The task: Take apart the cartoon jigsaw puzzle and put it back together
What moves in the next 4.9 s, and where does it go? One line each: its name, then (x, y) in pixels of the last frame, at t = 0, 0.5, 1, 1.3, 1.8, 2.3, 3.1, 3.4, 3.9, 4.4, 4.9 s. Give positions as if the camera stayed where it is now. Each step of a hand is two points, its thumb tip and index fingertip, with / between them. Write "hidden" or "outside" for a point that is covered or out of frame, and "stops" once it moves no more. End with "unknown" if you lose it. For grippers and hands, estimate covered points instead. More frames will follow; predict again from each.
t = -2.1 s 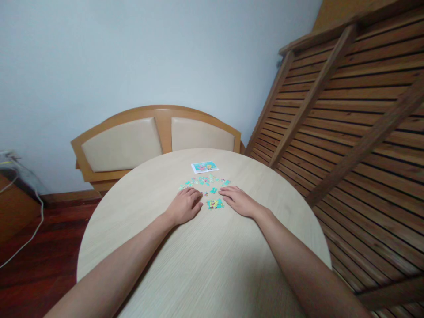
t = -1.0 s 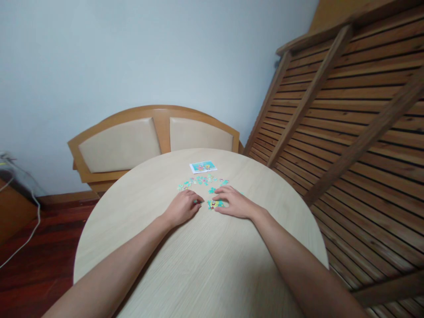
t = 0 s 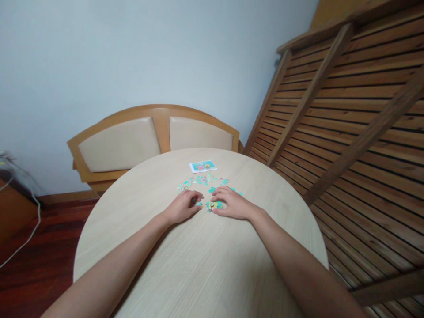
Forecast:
left hand: (202, 206)/(203, 199) (201, 207)/(204, 199) (203, 207)/(205, 197) (204, 207)/(205, 200) (206, 208)/(205, 210) (202, 214)/(206, 214) (201, 212)/(205, 212) (202, 207)/(204, 209) (189, 195)/(189, 190) (189, 197)/(188, 188) (205, 212)/(212, 205)

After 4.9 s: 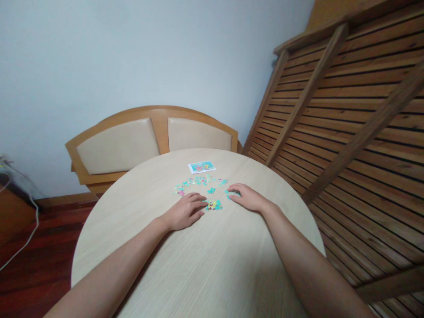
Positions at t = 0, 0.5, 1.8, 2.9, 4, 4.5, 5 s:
left hand: (204, 213)/(211, 206) (205, 213)/(211, 209) (189, 199)/(188, 193) (172, 192)/(175, 192) (184, 198)/(186, 198) stops
right hand: (229, 196)/(226, 192) (229, 196)/(226, 193) (241, 193)/(235, 190) (236, 194)/(235, 193) (237, 198)/(236, 197) (234, 197)/(235, 196) (228, 199)/(228, 197)

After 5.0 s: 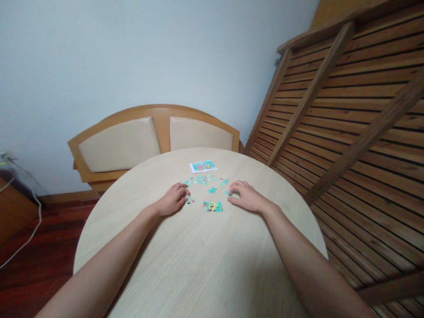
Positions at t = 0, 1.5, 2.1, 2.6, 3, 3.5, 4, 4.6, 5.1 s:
puzzle piece with black spot: (192, 201) (211, 209) (210, 212) stops
puzzle piece with black spot: (189, 202) (189, 202) (189, 202) (189, 202) (189, 202) (188, 204) (190, 209) (202, 212) (203, 212)
left hand: (186, 197)/(189, 196) (211, 209)/(212, 210) (207, 203)/(208, 204) (206, 209)/(208, 207) (189, 197)/(190, 198) (188, 206)/(188, 205) (188, 208)/(189, 208) (202, 211)/(202, 210) (203, 212)/(202, 209)
right hand: (229, 199)/(229, 196) (220, 211)/(215, 205) (217, 212)/(213, 206) (212, 216)/(209, 211) (211, 216)/(209, 214) (212, 213)/(209, 210) stops

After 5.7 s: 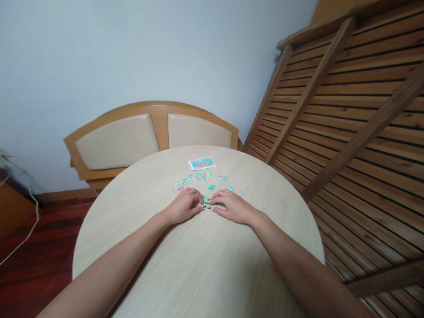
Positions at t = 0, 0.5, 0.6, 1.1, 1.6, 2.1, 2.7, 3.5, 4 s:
partly assembled cartoon puzzle: (208, 201) (208, 201) (208, 201) (208, 201) (215, 202) (216, 205) stops
pale turquoise puzzle piece: hidden hidden hidden hidden hidden (237, 196) (235, 199) (212, 199) (210, 210)
left hand: (203, 208)/(203, 205) (205, 208)/(205, 205) (205, 208)/(205, 205) (202, 204)/(206, 199) (206, 210)/(213, 205) (202, 207)/(208, 202) (204, 212)/(211, 209) (213, 202)/(213, 205) (208, 206)/(208, 211)
right hand: (213, 210)/(208, 205) (213, 209)/(208, 206) (213, 209)/(207, 205) (213, 214)/(206, 209) (241, 191)/(238, 190) (236, 197)/(236, 196) (237, 201)/(234, 199) (209, 199)/(209, 199) (215, 207)/(214, 206)

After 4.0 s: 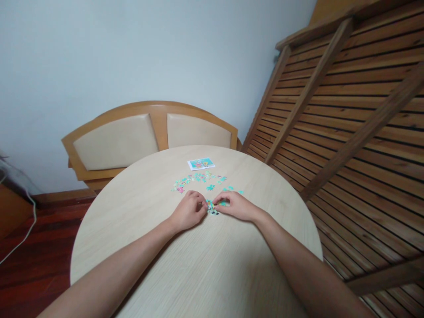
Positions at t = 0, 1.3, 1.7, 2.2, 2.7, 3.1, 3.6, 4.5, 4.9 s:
pink puzzle piece: (180, 190) (180, 190) (180, 190) (187, 196) (193, 201) (191, 198) hidden hidden hidden
left hand: (207, 207)/(207, 212) (212, 212)/(211, 211) (213, 213)/(214, 213) (197, 200)/(199, 197) (194, 202)/(195, 202) (189, 197)/(192, 199) (191, 191)/(189, 181) (195, 190)/(195, 184) (201, 193)/(203, 185)
right hand: (215, 208)/(213, 206) (215, 212)/(213, 210) (216, 212)/(213, 210) (216, 213)/(213, 210) (216, 213)/(213, 210) (216, 213)/(213, 212) (209, 191)/(205, 184) (222, 189)/(218, 188) (226, 187)/(223, 185)

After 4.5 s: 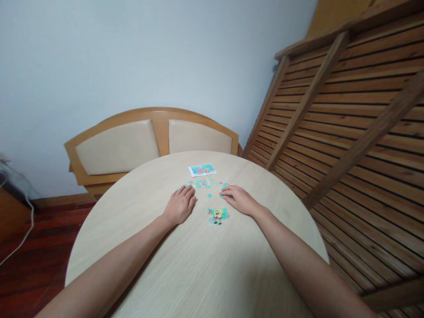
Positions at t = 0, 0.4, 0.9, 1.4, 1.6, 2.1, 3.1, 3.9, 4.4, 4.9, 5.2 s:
partly assembled cartoon puzzle: (218, 215) (218, 215) (218, 215) (218, 215) (218, 215) (218, 215) (213, 205) (213, 207) (212, 213) stops
pale turquoise puzzle piece: (211, 221) (211, 221) (211, 221) (211, 221) (211, 221) (211, 221) hidden (209, 228) (200, 215) (200, 216) (205, 214)
left hand: (195, 198)/(196, 191) (203, 201)/(204, 193) (199, 202)/(201, 195) (202, 207)/(207, 207) (201, 208)/(205, 204) (198, 211)/(204, 208) (206, 214)/(210, 205) (208, 233)/(211, 232) (199, 214)/(202, 216) (197, 217)/(199, 217) (205, 212)/(204, 213)
right hand: (224, 197)/(219, 195) (227, 195)/(224, 193) (235, 192)/(232, 186) (228, 194)/(221, 184) (227, 195)/(223, 182) (238, 190)/(234, 184) (236, 222)/(232, 219) (220, 211)/(212, 207) (219, 221)/(212, 218) (216, 224)/(212, 218) (215, 224)/(211, 219)

